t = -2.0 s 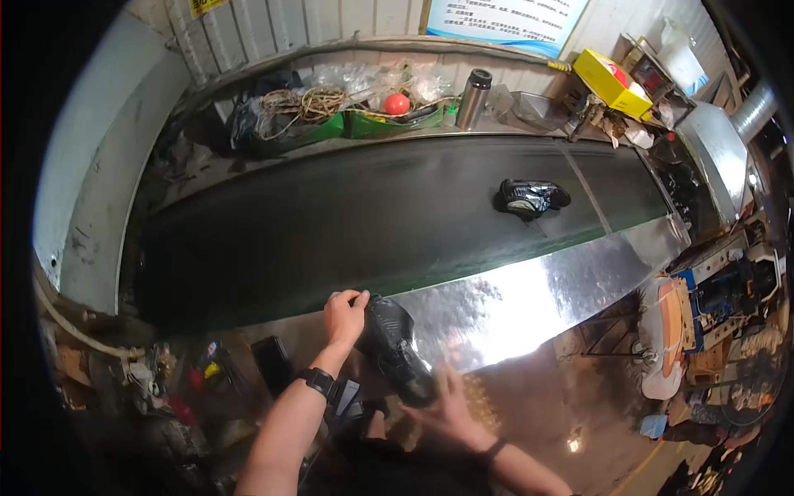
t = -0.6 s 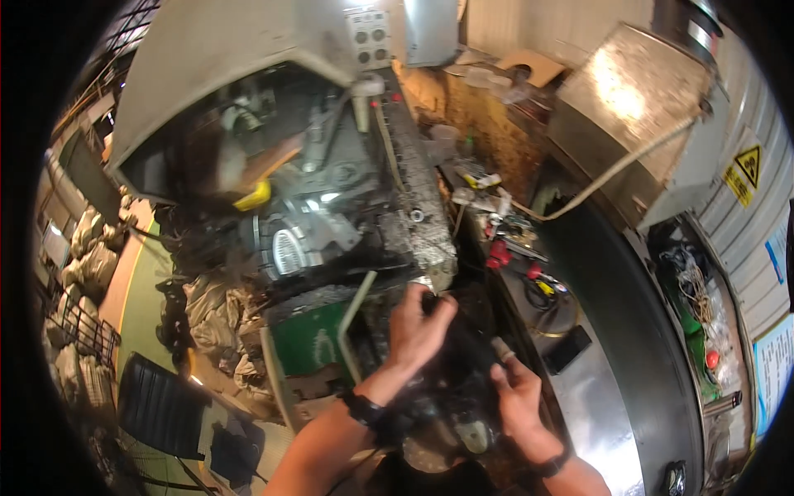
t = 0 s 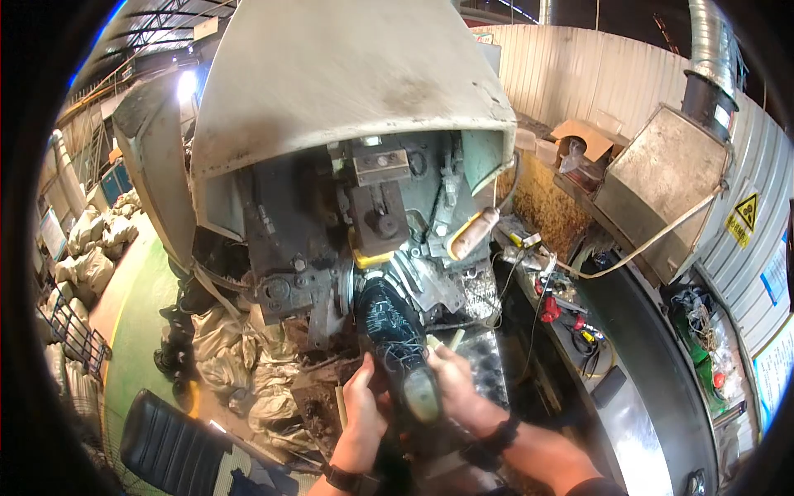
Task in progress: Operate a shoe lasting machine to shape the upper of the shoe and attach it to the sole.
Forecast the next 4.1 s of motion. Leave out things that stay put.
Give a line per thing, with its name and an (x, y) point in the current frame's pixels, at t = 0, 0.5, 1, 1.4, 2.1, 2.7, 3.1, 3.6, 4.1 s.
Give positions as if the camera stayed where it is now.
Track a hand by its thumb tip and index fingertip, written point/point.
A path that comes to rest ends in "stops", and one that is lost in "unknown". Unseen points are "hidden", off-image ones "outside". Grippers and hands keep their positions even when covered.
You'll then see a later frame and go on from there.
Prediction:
black shoe on a green last: (397, 345) (399, 340) (398, 342) (401, 341) (398, 338) (401, 334) (403, 331) (401, 328) (396, 342)
left hand: (368, 357)/(383, 359) (369, 346)/(380, 349) (372, 353)/(385, 362) (376, 356)/(391, 360) (384, 398)/(395, 389) (380, 354)/(394, 347) (380, 347)/(406, 341) (439, 365)/(383, 346) (427, 366)/(370, 346)
right hand: (424, 347)/(425, 334) (423, 339)/(424, 334) (425, 339)/(428, 335) (427, 344)/(423, 342) (430, 334)/(397, 355) (431, 350)/(413, 352) (437, 341)/(428, 351) (466, 379)/(467, 365) (463, 380)/(461, 367)

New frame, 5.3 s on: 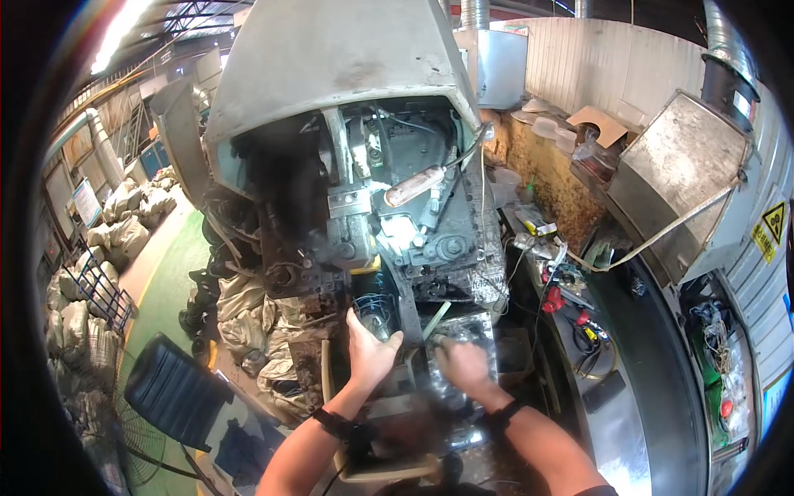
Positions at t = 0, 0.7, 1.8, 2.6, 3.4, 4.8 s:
black shoe on a green last: (375, 310) (376, 310) (371, 315) (504, 408) (653, 471) hidden
left hand: (396, 334)/(351, 305) (399, 335)/(351, 307) (345, 339)/(350, 334) (473, 334)/(505, 346) (583, 456)/(583, 450) (655, 335)/(660, 331)
right hand: (439, 348)/(440, 341) (440, 349)/(444, 344) (375, 347)/(405, 290) (565, 422)/(533, 415) (653, 493)/(647, 489) (652, 438)/(642, 442)

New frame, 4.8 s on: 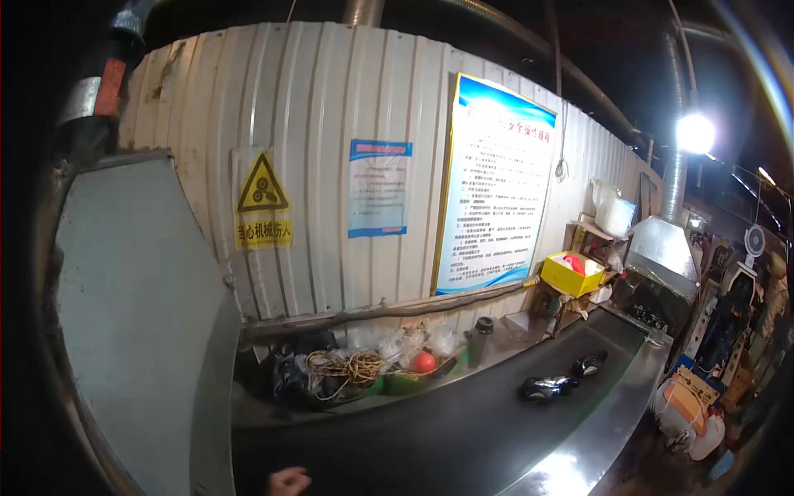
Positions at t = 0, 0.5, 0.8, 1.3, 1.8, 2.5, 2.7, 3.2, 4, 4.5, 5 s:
pale green shoe last: hidden (242, 489) outside outside outside outside outside hidden hidden hidden hidden
left hand: (300, 483)/(294, 467) outside outside outside outside outside outside unknown
right hand: outside outside (512, 493)/(504, 485) outside outside outside outside unknown

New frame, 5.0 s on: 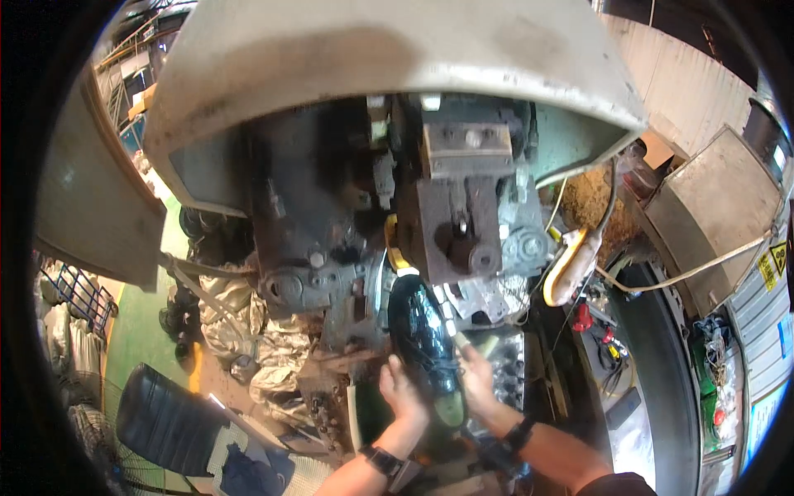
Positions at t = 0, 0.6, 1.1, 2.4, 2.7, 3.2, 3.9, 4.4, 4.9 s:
black leather shoe upper: (423, 341) (414, 330) (402, 315) (406, 347) (403, 347) (403, 342) (401, 339) (411, 327) (449, 333)
pale green shoe last: (449, 407) (441, 394) (436, 383) (428, 385) (428, 384) (433, 382) (435, 385) (438, 384) hidden
left hand: (393, 358)/(402, 359) (385, 356)/(397, 349) (458, 385)/(412, 351) (447, 383)/(409, 352) (446, 384)/(413, 352) (451, 383)/(414, 353) (453, 386)/(418, 355) (458, 383)/(426, 356) (418, 377)/(409, 358)
right hand: (452, 353)/(454, 341) (460, 357)/(465, 341) (487, 386)/(486, 372) (484, 387)/(482, 381) (483, 387)/(480, 378) (490, 382)/(486, 371) (493, 381)/(489, 373) (495, 378)/(495, 365) (439, 409)/(484, 353)

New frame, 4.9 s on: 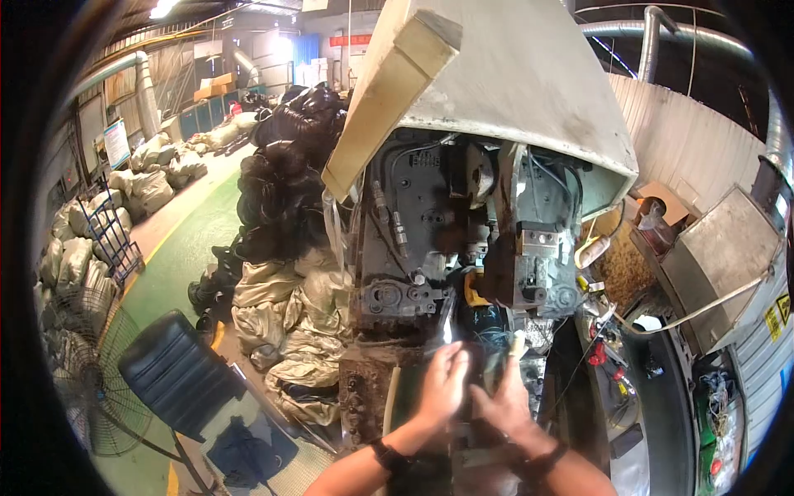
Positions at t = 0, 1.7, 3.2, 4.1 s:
black leather shoe upper: (653, 370) (653, 370) (604, 490) outside
pale green shoe last: (648, 322) (648, 322) hidden (653, 487)
right hand: (476, 387)/(523, 338) outside outside outside

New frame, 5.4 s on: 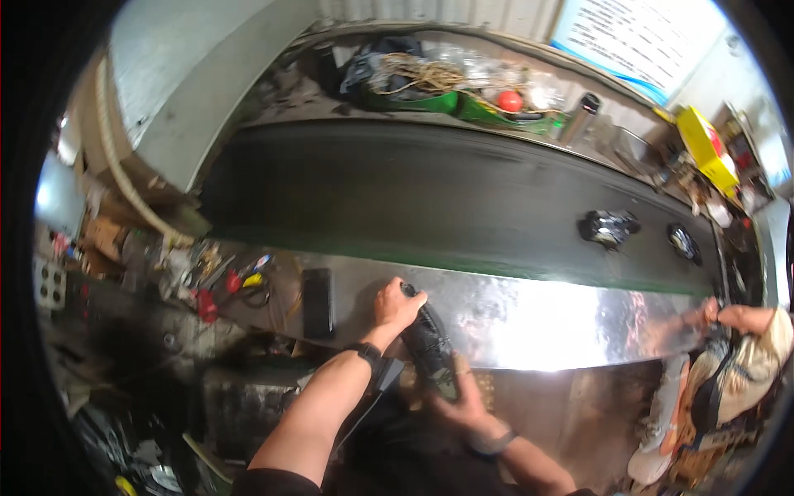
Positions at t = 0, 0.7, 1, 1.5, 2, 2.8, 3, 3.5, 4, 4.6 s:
black leather shoe upper: (428, 341) (247, 456) outside outside (177, 490) (184, 486) stops
pale green shoe last: (444, 384) (308, 488) outside outside outside stops
left hand: (421, 294)/(401, 287) (227, 369)/(222, 371) (168, 484)/(176, 476) outside/(198, 495) (197, 492)/(203, 489) (208, 492)/(212, 486) outside outside unknown
right hand: (432, 395)/(454, 355) (293, 396)/(291, 361) (225, 483)/(226, 479) (189, 482)/(188, 471) (188, 461)/(187, 450) (191, 467)/(193, 464) (208, 451)/(211, 436) (309, 391)/(315, 392) (205, 454)/(192, 437) (217, 468)/(205, 457)

